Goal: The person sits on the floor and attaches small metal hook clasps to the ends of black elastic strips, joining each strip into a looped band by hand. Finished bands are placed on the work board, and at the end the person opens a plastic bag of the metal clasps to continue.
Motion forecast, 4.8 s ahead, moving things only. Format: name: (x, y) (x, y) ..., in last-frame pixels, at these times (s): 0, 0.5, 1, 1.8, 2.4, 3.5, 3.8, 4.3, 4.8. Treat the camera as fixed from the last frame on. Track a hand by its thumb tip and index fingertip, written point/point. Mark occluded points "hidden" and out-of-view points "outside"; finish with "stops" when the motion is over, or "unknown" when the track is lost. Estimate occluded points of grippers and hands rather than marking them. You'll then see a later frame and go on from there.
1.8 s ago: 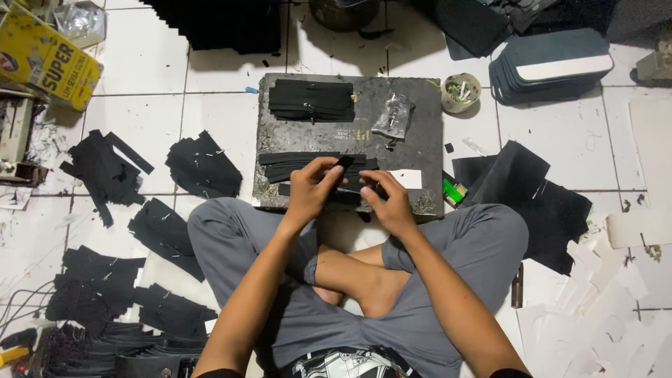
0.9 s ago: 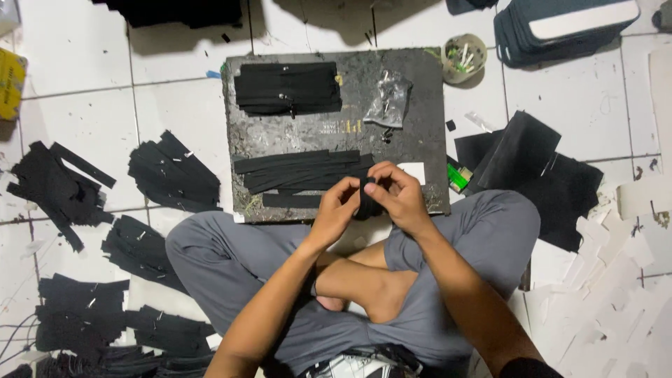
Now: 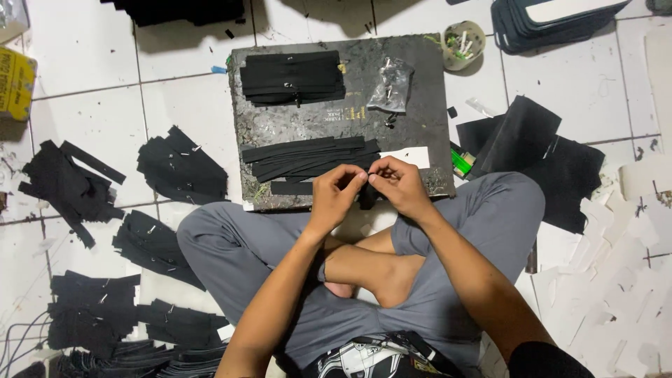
small metal clasp: hidden hidden hidden hidden hidden (398, 160) (389, 153) (378, 163) (369, 170)
right hand: (371, 179)/(373, 173) (371, 182)/(370, 178) (370, 184)/(369, 177) (374, 175)/(373, 168) (398, 149)/(396, 144) (406, 152)/(409, 153) (397, 157)/(395, 148) (387, 159)/(386, 153) (373, 171)/(374, 165)

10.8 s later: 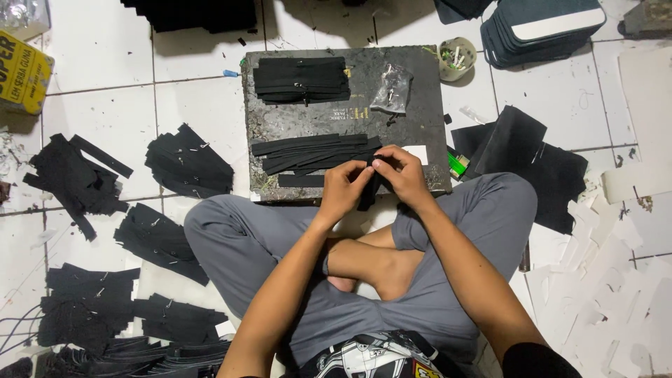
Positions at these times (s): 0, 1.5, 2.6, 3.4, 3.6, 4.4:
black fabric strip: (371, 184) (359, 172) (357, 162) (354, 161) (349, 158) (295, 63)
left hand: (368, 169)/(370, 170) (355, 156)/(352, 156) (348, 154)/(350, 157) (338, 154)/(340, 158) (317, 146)/(320, 151) (247, 75)/(240, 78)
right hand: (374, 163)/(375, 159) (372, 174)/(367, 171) (368, 170)/(365, 172) (370, 171)/(366, 169) (377, 170)/(374, 156) (342, 83)/(353, 48)

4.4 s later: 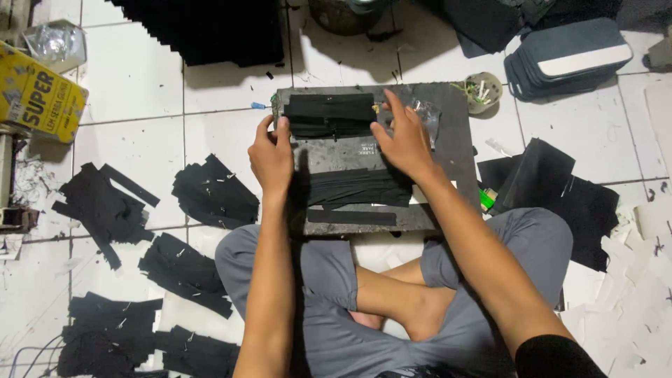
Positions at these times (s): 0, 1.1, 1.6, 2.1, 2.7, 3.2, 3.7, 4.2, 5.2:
black fabric strip: (351, 217) (351, 217) (351, 217) (375, 245) (384, 264) (416, 230) (410, 216) (417, 208) (402, 226)
left hand: (283, 121)/(274, 122) (345, 154)/(343, 134) (346, 176)/(347, 163) (380, 233)/(380, 223) (384, 229)/(385, 225) (388, 205)/(387, 202) (388, 205)/(386, 203) (378, 198)/(379, 197) (383, 203)/(384, 203)
right hand: (374, 128)/(386, 95) (408, 193)/(404, 185) (408, 192)/(408, 184) (411, 198)/(407, 190) (413, 204)/(408, 199) (402, 205)/(402, 201) (399, 207)/(393, 207) (422, 180)/(421, 175) (419, 192)/(419, 189)

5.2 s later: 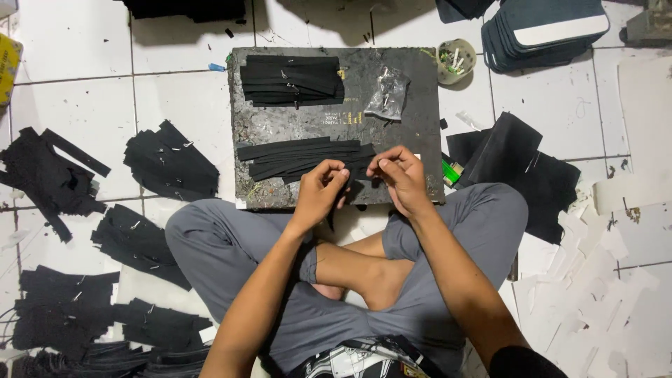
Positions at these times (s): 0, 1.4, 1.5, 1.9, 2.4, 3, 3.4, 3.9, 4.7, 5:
black fabric strip: (340, 194) (356, 195) (356, 193) (359, 193) (353, 192) (354, 192) (353, 193) (356, 194) stops
small metal clasp: (377, 168) (388, 157) (388, 157) (388, 157) (387, 154) (379, 173) (378, 166) (375, 167) (364, 177) (361, 179)
left hand: (346, 173)/(347, 173) (353, 180)/(354, 180) (351, 181)/(353, 182) (359, 181)/(357, 178) (352, 176)/(352, 177) (354, 178)/(353, 179) (353, 179)/(353, 179) (355, 180)/(356, 178) (357, 183)/(356, 183) (357, 184)/(355, 184)
right hand: (382, 161)/(383, 159) (360, 182)/(360, 176) (361, 185)/(361, 178) (367, 174)/(366, 172) (387, 160)/(387, 154) (386, 169)/(387, 167) (383, 167)/(377, 161) (383, 167)/(378, 160) (368, 178)/(368, 171) (366, 181)/(366, 175)

